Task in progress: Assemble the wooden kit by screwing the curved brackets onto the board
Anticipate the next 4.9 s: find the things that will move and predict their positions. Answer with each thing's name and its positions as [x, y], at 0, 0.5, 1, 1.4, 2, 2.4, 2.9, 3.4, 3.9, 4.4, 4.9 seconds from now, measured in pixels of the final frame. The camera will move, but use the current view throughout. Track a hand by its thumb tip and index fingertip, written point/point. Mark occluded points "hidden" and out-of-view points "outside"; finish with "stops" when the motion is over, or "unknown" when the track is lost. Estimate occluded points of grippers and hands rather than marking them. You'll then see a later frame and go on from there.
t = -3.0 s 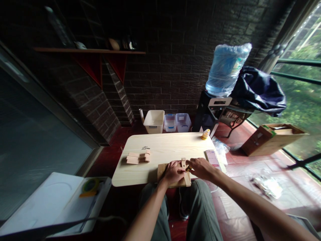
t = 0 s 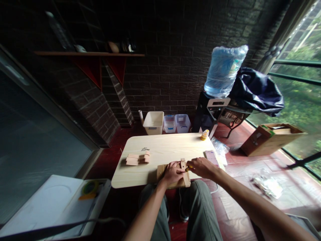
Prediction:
left hand: [183, 174]/[185, 172] [183, 174]/[185, 172] [183, 174]/[185, 173] [183, 174]/[185, 172] [183, 174]/[185, 173] [183, 175]/[185, 171] [180, 183]/[184, 172] [183, 175]/[184, 170] stops

